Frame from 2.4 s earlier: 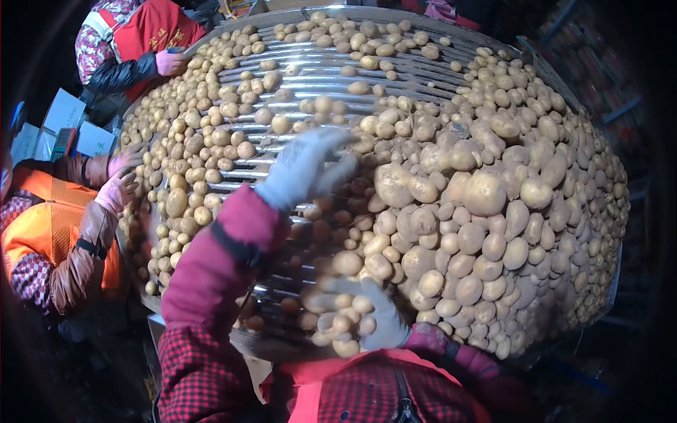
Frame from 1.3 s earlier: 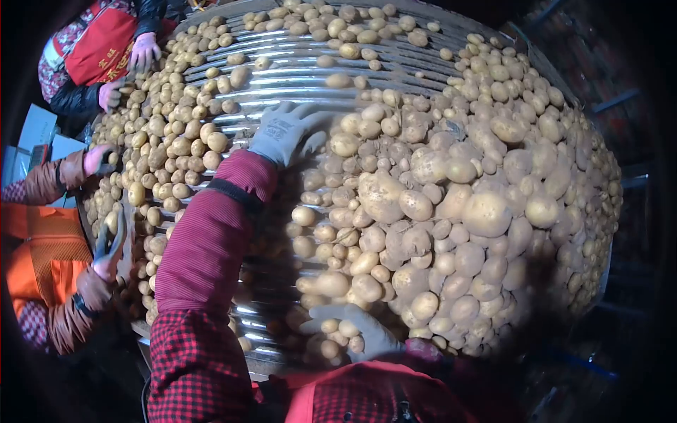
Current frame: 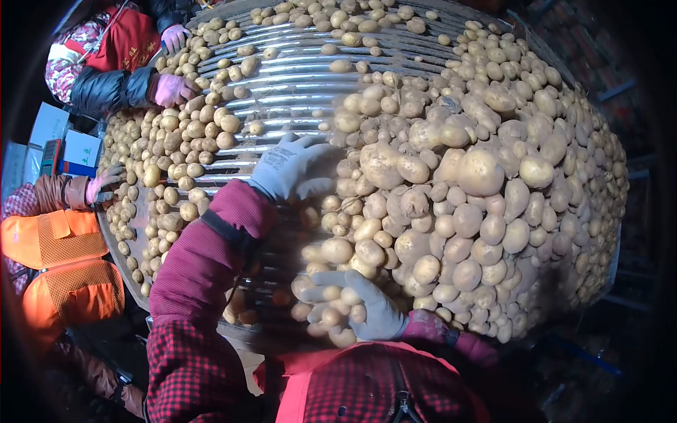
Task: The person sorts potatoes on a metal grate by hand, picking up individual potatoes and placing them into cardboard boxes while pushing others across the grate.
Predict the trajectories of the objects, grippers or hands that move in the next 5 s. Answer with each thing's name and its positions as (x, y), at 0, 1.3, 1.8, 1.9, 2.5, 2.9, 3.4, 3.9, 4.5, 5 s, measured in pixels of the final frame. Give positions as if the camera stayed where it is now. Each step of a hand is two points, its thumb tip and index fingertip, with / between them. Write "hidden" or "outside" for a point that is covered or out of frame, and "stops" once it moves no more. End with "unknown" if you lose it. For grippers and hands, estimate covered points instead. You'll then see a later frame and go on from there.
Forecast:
handful of small potatoes: (338, 308) (341, 307) (340, 307) (338, 308) (336, 311) (336, 313) (341, 314) (328, 352) (240, 391) (171, 415)
left hand: (323, 179)/(333, 150) (327, 171)/(340, 149) (328, 175)/(338, 150) (330, 172)/(343, 145) (310, 178)/(333, 162) (312, 180)/(332, 162) (274, 193)/(261, 157) (323, 350)/(294, 340) (269, 408)/(245, 400) (168, 415)/(158, 417)
right hand: (345, 293)/(316, 277) (342, 290)/(314, 280) (345, 275)/(311, 282) (343, 276)/(309, 283) (344, 277)/(309, 288) (343, 286)/(311, 290) (341, 306)/(319, 285) (329, 344)/(313, 318) (243, 375)/(232, 374) (156, 407)/(162, 413)

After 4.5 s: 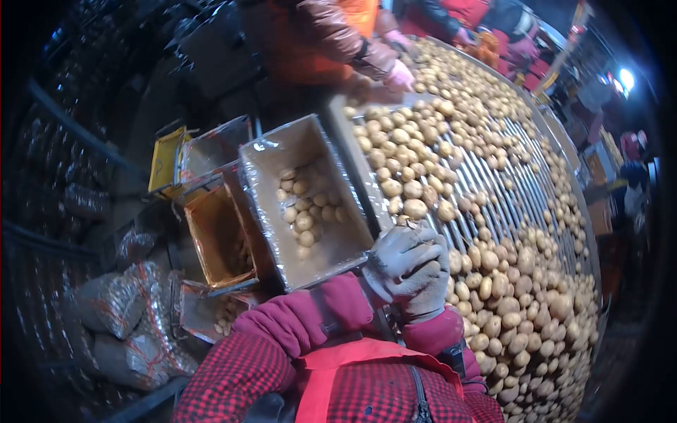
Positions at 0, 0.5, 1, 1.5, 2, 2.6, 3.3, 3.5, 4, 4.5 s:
handful of small potatoes: (413, 241) (231, 152) hidden hidden hidden hidden hidden hidden hidden hidden
heap of loose potatoes: (513, 301) (513, 301) (513, 301) (513, 301) (513, 301) (513, 301) (522, 306) (512, 287) (512, 274) (525, 294)
left hand: (437, 274)/(440, 249) (233, 148)/(224, 132) (268, 165)/(259, 145) (464, 287)/(486, 275) (435, 240)/(459, 210) (442, 242)/(465, 228) (446, 236)/(466, 220) (445, 235)/(463, 216) (448, 233)/(459, 213) (458, 205)/(457, 194)
right hand: (435, 240)/(418, 228) (237, 130)/(220, 138) (334, 200)/(321, 201) (466, 317)/(451, 299) (507, 337)/(494, 315) (542, 357)/(541, 334) (517, 276)/(546, 272) (513, 239)/(540, 235) (484, 197)/(500, 187) (467, 273)/(471, 254)

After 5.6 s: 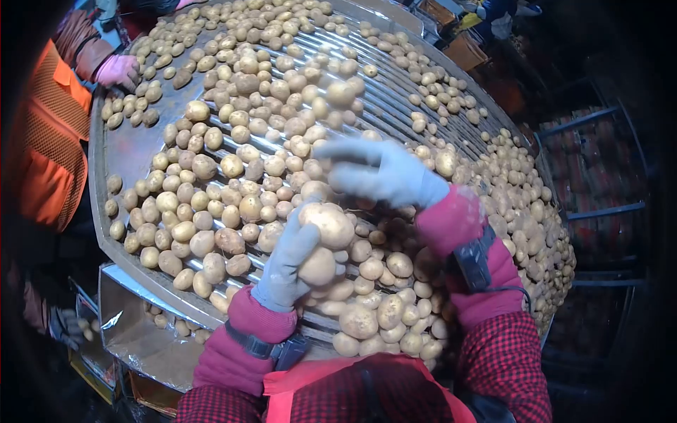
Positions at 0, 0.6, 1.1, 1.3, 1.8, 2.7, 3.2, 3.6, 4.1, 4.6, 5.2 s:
large oblong potato: (327, 225) (323, 227) (303, 235) (266, 315) outside hidden hidden hidden hidden hidden hidden
round tan potato: (316, 265) (314, 265) (304, 277) (282, 352) outside hidden hidden hidden hidden hidden hidden
pale round potato: hidden (355, 92) (349, 201) (310, 278) (174, 419) hidden hidden hidden hidden hidden hidden
large tan potato: hidden hidden hidden hidden hidden hidden hidden (302, 320) (286, 320) (331, 407) outside
yellow oval potato: hidden hidden hidden hidden hidden hidden hidden hidden hidden (337, 377) outside
heap of loose potatoes: (402, 222) (402, 222) (402, 222) (402, 222) (402, 222) (402, 222) (459, 313) (454, 289) (433, 262) (416, 257) (416, 257)
left hand: (312, 227)/(318, 194) (314, 232)/(327, 201) (289, 241)/(317, 232) (251, 331)/(264, 288) outside (366, 353)/(398, 331) (305, 264)/(324, 241) (305, 313)/(292, 274) (272, 311)/(277, 282) (347, 397)/(345, 344) outside/(184, 420)
right hand: (336, 179)/(322, 154) (353, 84)/(348, 86) (374, 196)/(345, 178) (321, 272)/(290, 243) outside/(157, 401) (349, 400)/(330, 388) (421, 349)/(430, 326) (364, 335)/(359, 309) (411, 271)/(415, 244) (346, 379)/(317, 354) (284, 377)/(266, 364)

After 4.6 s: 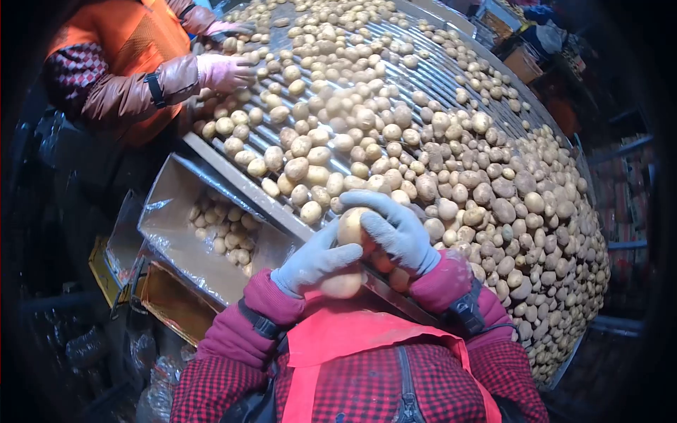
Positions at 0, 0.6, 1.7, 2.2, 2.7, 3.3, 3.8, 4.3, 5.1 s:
large tan potato: (341, 279) (196, 335) hidden hidden hidden hidden hidden hidden hidden
yellow oval potato: (357, 229) (168, 319) hidden hidden hidden hidden hidden hidden hidden
heap of loose potatoes: (455, 190) (455, 190) (519, 234) (487, 207) (470, 191) (511, 226) (513, 223) (465, 196) (483, 184)
left hand: (361, 249)/(372, 215) (173, 325)/(179, 317) (489, 297)/(500, 294) (463, 217)/(480, 213) (419, 150)/(433, 129) (314, 119)/(319, 87) (313, 119)/(321, 87) (322, 120)/(332, 88) (320, 121)/(329, 88)
right hand: (365, 215)/(345, 197) (306, 234)/(293, 224) (518, 283)/(542, 277) (506, 230)/(534, 229) (460, 126)/(476, 130) (570, 243)/(585, 236) (554, 232)/(568, 232) (521, 158)/(528, 164) (411, 81)/(411, 80)

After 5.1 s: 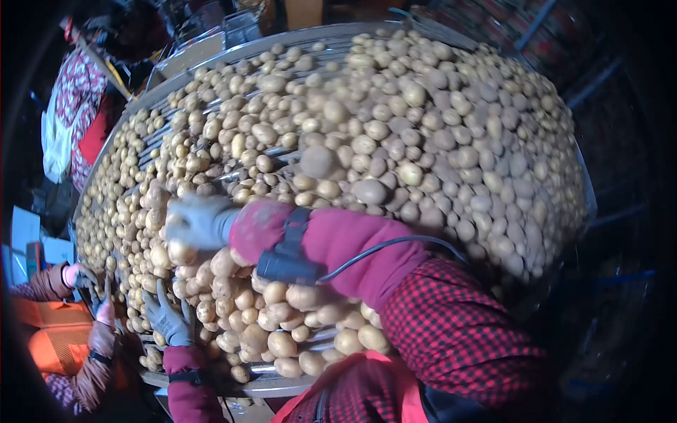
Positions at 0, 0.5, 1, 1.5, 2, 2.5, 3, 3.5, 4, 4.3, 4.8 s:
heap of loose potatoes: (344, 180) (381, 212) (393, 224) (375, 229) (329, 218) (280, 228) (262, 242) (263, 221) (242, 230) (256, 209) (254, 214)
left hand: (181, 303)/(157, 281) (164, 296)/(150, 282) (169, 301)/(153, 283) (408, 342)/(422, 328) (368, 310)/(365, 306) (219, 283)/(207, 259) (163, 299)/(151, 278) (168, 251)/(160, 245) (140, 270)/(124, 248) (168, 203)/(163, 188) (130, 211)/(118, 207)
right hand: (171, 231)/(178, 214) (484, 219)/(504, 193) (529, 252)/(536, 238) (507, 256)/(487, 249) (404, 233)/(406, 203) (239, 263)/(232, 218) (236, 253)/(221, 218) (236, 248)/(224, 213) (188, 294)/(170, 271) (194, 289)/(181, 272) (197, 284)/(182, 270)

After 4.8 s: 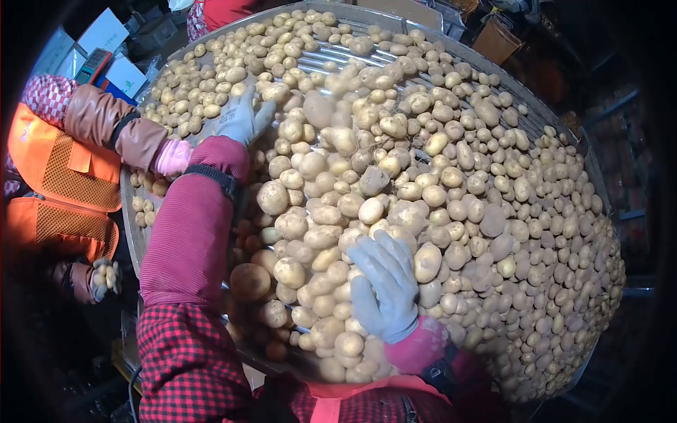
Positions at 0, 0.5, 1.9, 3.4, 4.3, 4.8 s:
pinkish oval potato: hidden hidden (312, 258) (258, 410) outside hidden
large pale potato: hidden hidden hidden (314, 261) (230, 357) (214, 416)
oblong tan potato: hidden hidden hidden hidden (236, 368) (224, 416)
heap of loose potatoes: (391, 206) (388, 205) (378, 218) stops
left hand: (270, 101)/(253, 85) (279, 197)/(278, 169) (310, 284)/(315, 220) outside/(258, 379) outside (232, 415)/(204, 404)
right hand: (360, 275)/(356, 250) (354, 279)/(350, 255) (367, 298)/(367, 257) (320, 264)/(301, 250) (230, 362)/(218, 347) (212, 420)/(207, 407)

